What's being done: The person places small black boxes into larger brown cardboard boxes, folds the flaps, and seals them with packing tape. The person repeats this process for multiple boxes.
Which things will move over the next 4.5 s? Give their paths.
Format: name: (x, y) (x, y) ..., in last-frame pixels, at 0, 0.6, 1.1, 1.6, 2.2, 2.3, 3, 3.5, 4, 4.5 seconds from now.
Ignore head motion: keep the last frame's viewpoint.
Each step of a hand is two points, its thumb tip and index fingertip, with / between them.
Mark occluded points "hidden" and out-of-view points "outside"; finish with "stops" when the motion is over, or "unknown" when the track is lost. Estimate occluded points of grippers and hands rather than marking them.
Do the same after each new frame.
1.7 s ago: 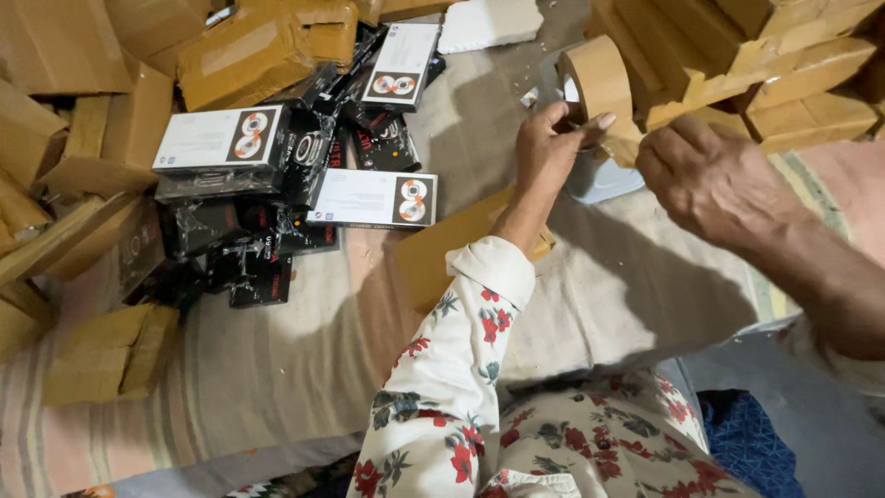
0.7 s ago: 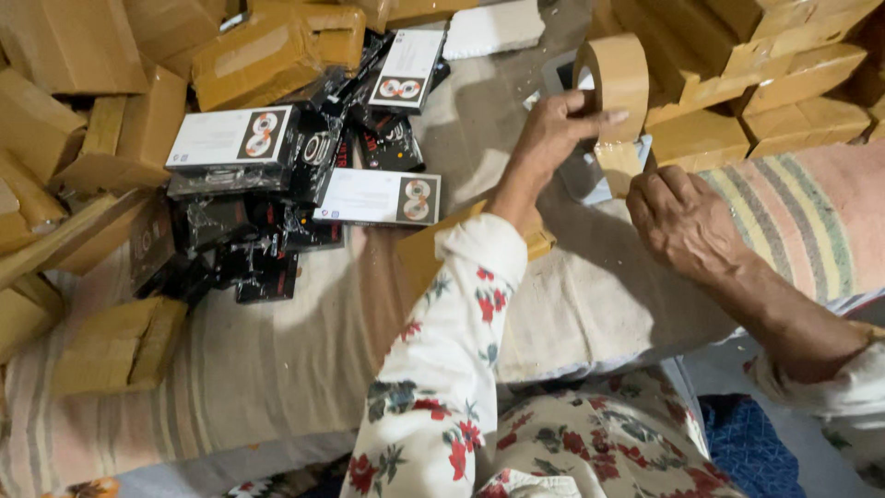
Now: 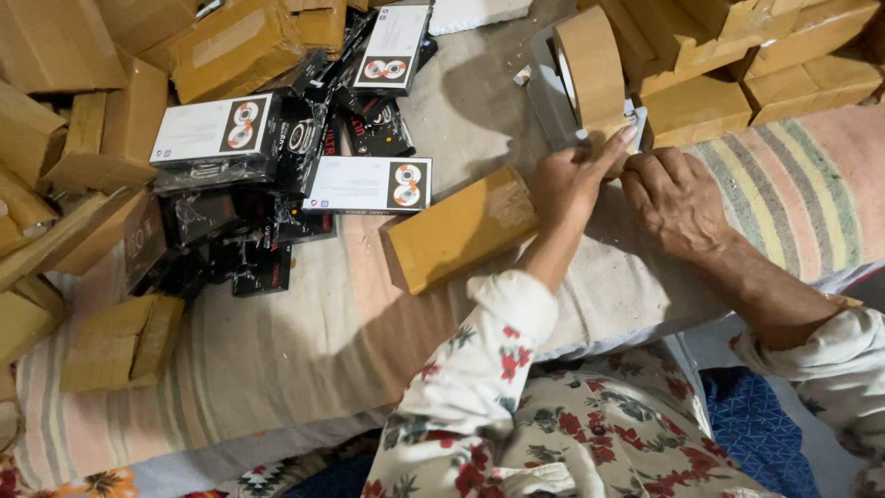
small brown cardboard box: (463, 230) (463, 230) (463, 230) (463, 230) (468, 228) (464, 230) (467, 232) (472, 228) (473, 224) (497, 223)
strip of brown tape: (608, 144) (610, 155) (557, 209) (567, 241) (553, 191) (547, 185) (541, 199) (542, 193) (542, 190) (551, 182)
left hand: (620, 139)/(599, 173) (631, 150)/(622, 152) (551, 216)/(558, 201) (566, 246)/(563, 219) (581, 240)/(535, 180) (578, 229)/(529, 175) (579, 237)/(505, 184) (577, 250)/(515, 175) (560, 258)/(510, 192) (551, 258)/(492, 155)
right hand: (635, 204)/(624, 170) (626, 216)/(625, 183) (611, 280)/(620, 258) (576, 254)/(568, 255) (575, 185)/(578, 191) (568, 179)/(572, 180) (559, 189)/(565, 184) (559, 180)/(562, 177) (561, 179)/(561, 182) (552, 224)/(570, 183)

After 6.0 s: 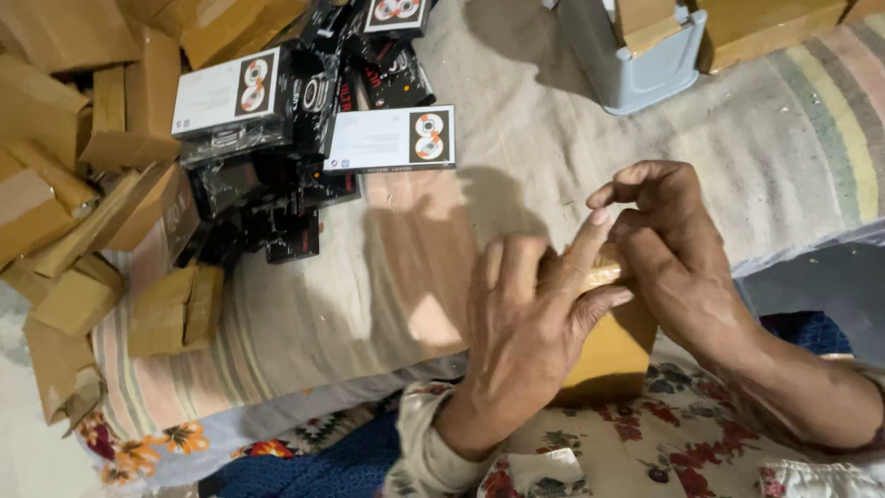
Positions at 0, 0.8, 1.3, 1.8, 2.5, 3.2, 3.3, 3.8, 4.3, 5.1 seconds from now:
small brown cardboard box: (606, 339) (496, 195) (532, 173) (507, 189) (490, 200) (496, 184) (494, 180) (515, 168) (493, 169) (515, 171)
left hand: (626, 297)/(581, 224) (436, 193)/(405, 180) (460, 177)/(439, 169) (488, 188)/(438, 170) (500, 261)/(438, 182) (449, 175)/(406, 166) (455, 178)/(411, 166) (410, 184)/(415, 158) (425, 192)/(437, 174) (491, 157)/(454, 149)
right hand: (628, 232)/(620, 185) (551, 149)/(565, 114) (466, 192)/(474, 148) (521, 196)/(527, 136) (539, 243)/(507, 161) (514, 142)/(541, 108) (499, 160)/(520, 107) (459, 191)/(462, 137) (495, 158)/(512, 105) (511, 141)/(535, 114)

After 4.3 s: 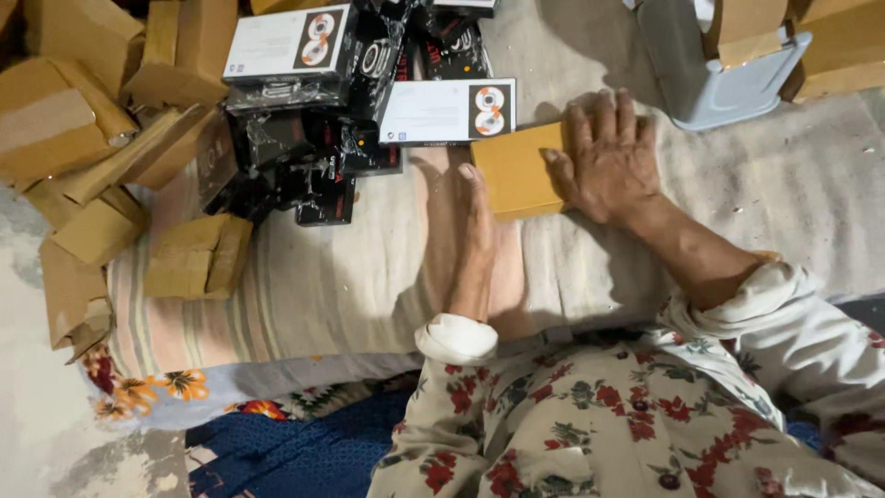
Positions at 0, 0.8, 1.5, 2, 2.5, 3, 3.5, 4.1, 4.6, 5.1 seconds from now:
small brown cardboard box: (542, 169) (568, 173) (561, 181) (562, 177) (557, 187) (540, 197) outside hidden hidden hidden
left hand: (469, 182)/(479, 167) (549, 154)/(511, 142) (535, 144)/(527, 150) (561, 169)/(526, 136) (506, 175)/(498, 142) (422, 191)/(450, 156) (470, 194)/(483, 191) (488, 208)/(494, 205) (511, 201)/(511, 203) (515, 210)/(505, 212)
right hand: (552, 156)/(576, 106) (568, 142)/(595, 120) (578, 147)/(583, 125) (583, 160)/(580, 120) (605, 238)/(581, 152) (580, 248)/(569, 162) outside (600, 165)/(613, 121) (515, 164)/(537, 87) (502, 28)/(493, 28)

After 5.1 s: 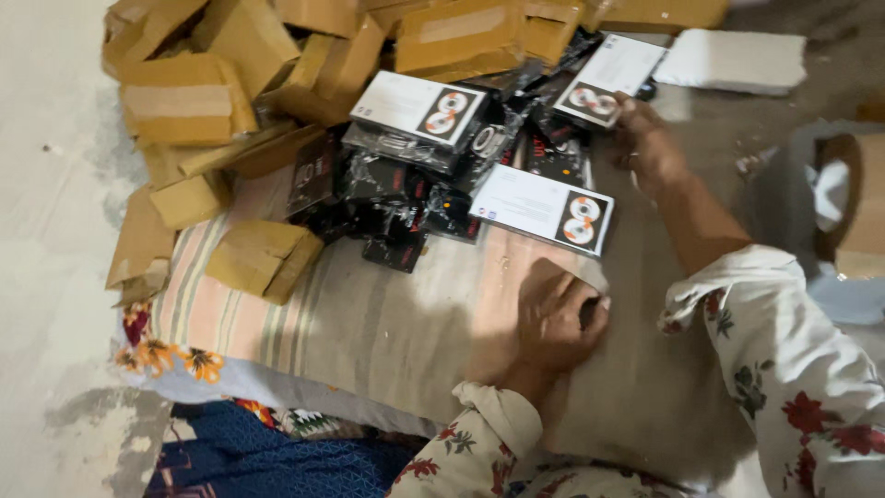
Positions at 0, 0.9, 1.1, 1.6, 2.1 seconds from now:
small black product box with white back: (610, 80) (564, 188) stops
left hand: (605, 300)/(593, 298) (597, 297)/(583, 292) (600, 276)/(588, 278) (655, 59)/(659, 38) (641, 82)/(670, 31)
right hand: (626, 110)/(614, 106) (658, 163)/(655, 156) (657, 154)/(651, 157) (650, 136)/(650, 131) (630, 167)/(628, 165)

